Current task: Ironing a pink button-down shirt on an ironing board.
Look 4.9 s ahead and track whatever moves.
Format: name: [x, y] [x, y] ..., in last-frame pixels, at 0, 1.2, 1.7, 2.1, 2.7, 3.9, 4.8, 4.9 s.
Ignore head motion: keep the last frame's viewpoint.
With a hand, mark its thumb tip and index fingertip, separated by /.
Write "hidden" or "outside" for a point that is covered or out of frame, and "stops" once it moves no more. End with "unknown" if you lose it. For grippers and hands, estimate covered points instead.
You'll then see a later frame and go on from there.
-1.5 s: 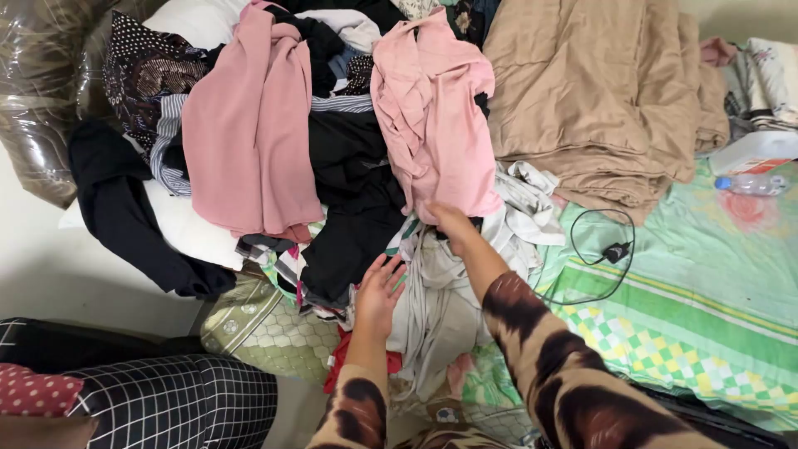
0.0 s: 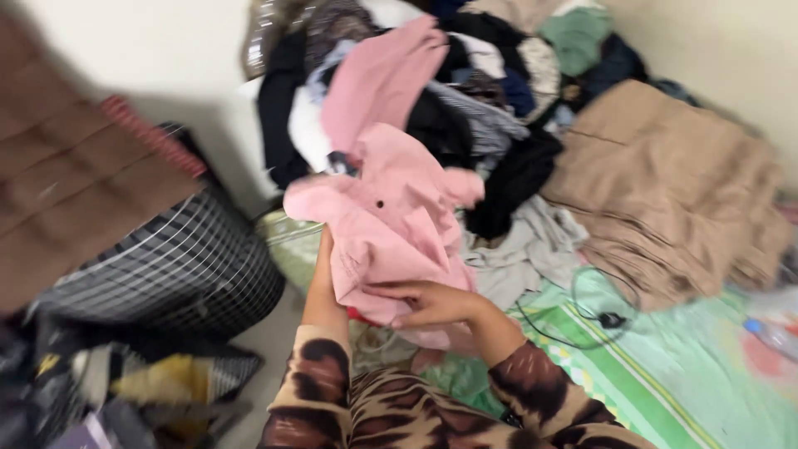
pink button-down shirt: [393, 231] outside outside outside outside outside outside outside
left hand: [329, 217]/[368, 215] outside outside outside unknown
right hand: [398, 323]/[368, 287] outside outside outside outside outside outside outside

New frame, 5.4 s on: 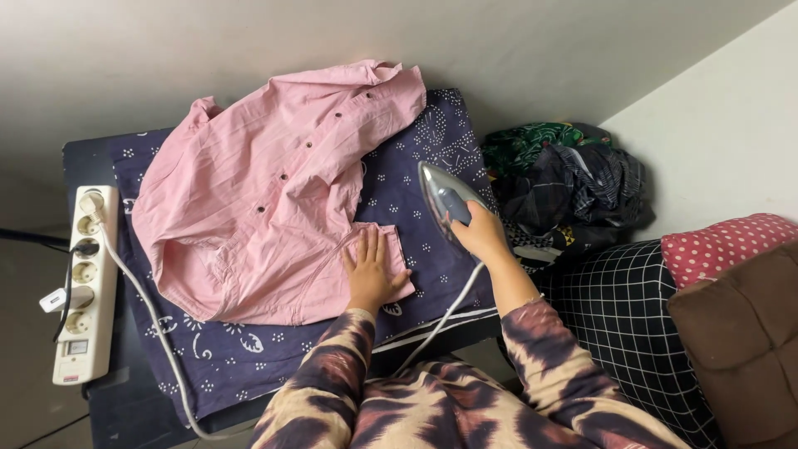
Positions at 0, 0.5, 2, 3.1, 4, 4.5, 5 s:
pink button-down shirt: [277, 197] [272, 208] [279, 208] [283, 199] [275, 207] [283, 212] [286, 213]
blue-grey clothes iron: [451, 205] [350, 295] [301, 291] [318, 261] [379, 284] [370, 276] [368, 276]
left hand: [410, 270]/[376, 229] [258, 319]/[223, 314] [228, 317]/[236, 322] [248, 308]/[237, 312] [272, 308]/[209, 318] [296, 324]/[292, 327] [281, 339]/[282, 333]
right hand: [447, 216]/[458, 212] [331, 325]/[345, 301] [268, 300]/[289, 284] [297, 263]/[312, 249] [366, 295]/[374, 274] [361, 284]/[366, 263] [353, 273]/[365, 257]

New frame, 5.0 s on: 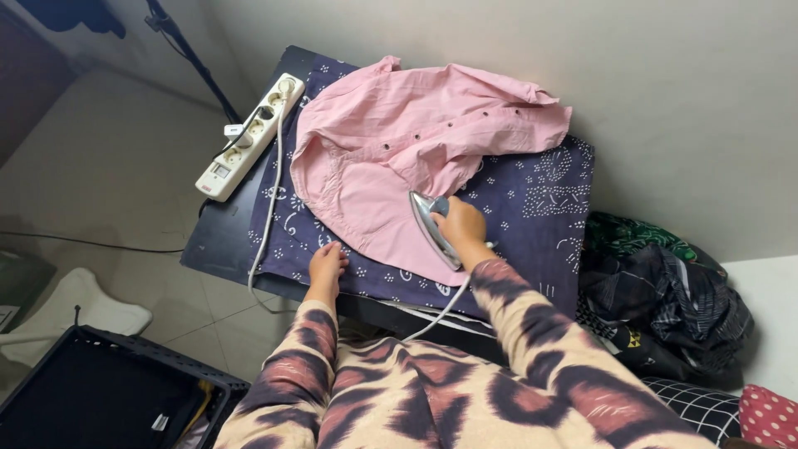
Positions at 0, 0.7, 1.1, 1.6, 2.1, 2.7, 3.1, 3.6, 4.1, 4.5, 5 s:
pink button-down shirt: [399, 152] [397, 149] [392, 138] [398, 138] [399, 144] [412, 135] [405, 144] [388, 170] [464, 100] [465, 102] [428, 171]
blue-grey clothes iron: [436, 227] [345, 200] [423, 205] [453, 227] [455, 231] [564, 239] [564, 253] stops
left hand: [339, 244]/[340, 242] [310, 209]/[307, 217] [366, 233]/[365, 242] [375, 247]/[378, 242] [398, 246]/[394, 250] [400, 202]/[407, 184] [262, 167]/[288, 165] [295, 202]/[338, 189] [341, 45]/[365, 35] [329, 98]/[341, 91] [309, 220]/[333, 216]
right hand: [428, 214]/[444, 209] [340, 210]/[356, 202] [425, 207]/[446, 201] [443, 229]/[460, 224] [443, 233]/[461, 226] [524, 223]/[560, 200] [454, 167]/[457, 143] [514, 176]/[511, 164] [656, 88]/[648, 73] [567, 190]/[570, 179] [510, 251]/[512, 240]

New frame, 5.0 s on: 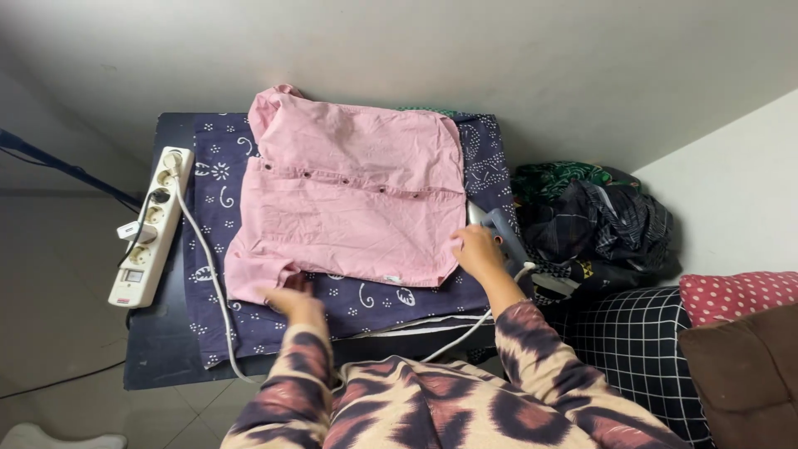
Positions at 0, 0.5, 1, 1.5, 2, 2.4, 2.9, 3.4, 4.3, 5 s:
pink button-down shirt: [353, 200] [350, 200] [344, 195] [347, 192] [353, 192] [355, 189] [343, 186] [344, 192] [330, 215] [329, 217]
blue-grey clothes iron: [501, 239] [500, 219] [411, 234] [374, 234] [308, 229] [292, 231] [423, 232] [482, 243] [499, 242] [499, 242]
left hand: [254, 292]/[277, 275] [386, 282]/[384, 283] [300, 261]/[292, 262] [279, 265]/[276, 267] [268, 270]/[272, 272] [270, 265]/[274, 267] [326, 251]/[335, 258] [358, 256]/[338, 271] [313, 266]/[296, 266] [367, 254]/[369, 255]
right hand: [455, 248]/[453, 238] [497, 217]/[513, 216] [401, 231]/[416, 218] [366, 232]/[380, 221] [304, 227]/[327, 218] [286, 229]/[310, 223] [420, 223]/[441, 230] [481, 232]/[501, 239] [384, 249]/[386, 243] [376, 259]/[373, 243]

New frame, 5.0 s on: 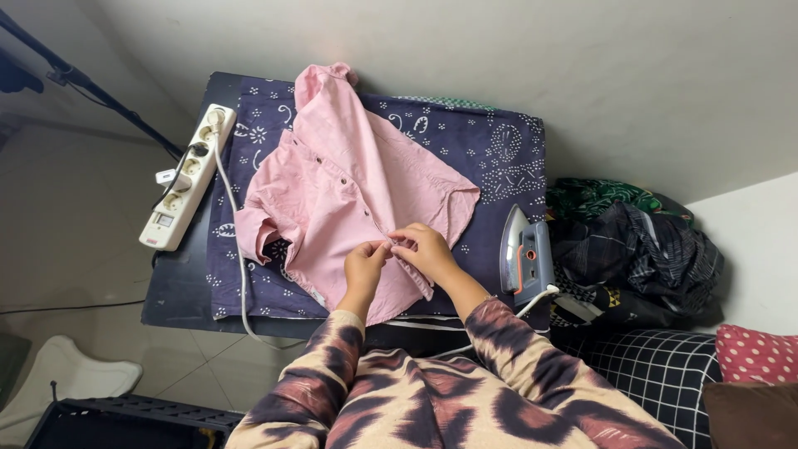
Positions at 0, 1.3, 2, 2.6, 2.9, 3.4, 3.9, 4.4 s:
pink button-down shirt: [355, 200] [352, 208] [348, 207] [352, 214] [345, 213] [336, 205] [337, 206] [325, 207]
left hand: [386, 243]/[389, 245] [371, 226]/[365, 228] [369, 239]/[376, 238] [360, 228]/[357, 233] [357, 224]/[356, 229] [342, 217]/[347, 217] [328, 222]/[334, 225] [319, 195]/[322, 200]
right hand: [394, 249]/[394, 233] [404, 251]/[398, 250] [375, 239]/[374, 234] [384, 238]/[378, 236] [384, 249]/[379, 245] [340, 223]/[343, 218] [319, 199]/[320, 195] [325, 213]/[322, 211]

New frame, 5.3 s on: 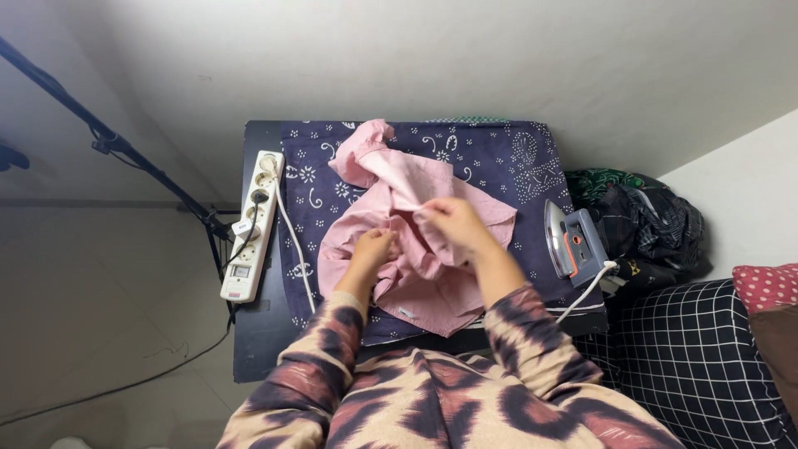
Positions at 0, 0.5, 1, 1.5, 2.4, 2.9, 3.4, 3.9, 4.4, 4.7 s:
pink button-down shirt: [411, 231] [417, 229] [414, 230] [418, 237] [416, 232] [424, 213] [421, 229] [417, 203] [332, 142] [397, 157]
left hand: [394, 232]/[395, 236] [404, 219]/[394, 221] [400, 220]/[402, 223] [401, 208]/[406, 205] [363, 213]/[367, 211] [378, 192]/[377, 194] [424, 226]/[434, 235] [351, 117]/[349, 114] outside [455, 85]/[437, 47]
right hand: [423, 211]/[419, 210] [435, 232]/[430, 231] [425, 208]/[419, 198] [412, 207]/[410, 205] [480, 153]/[464, 152] [488, 199]/[489, 200] [450, 270]/[445, 269] [471, 212]/[477, 205] [467, 237]/[463, 229] [527, 228]/[525, 234]

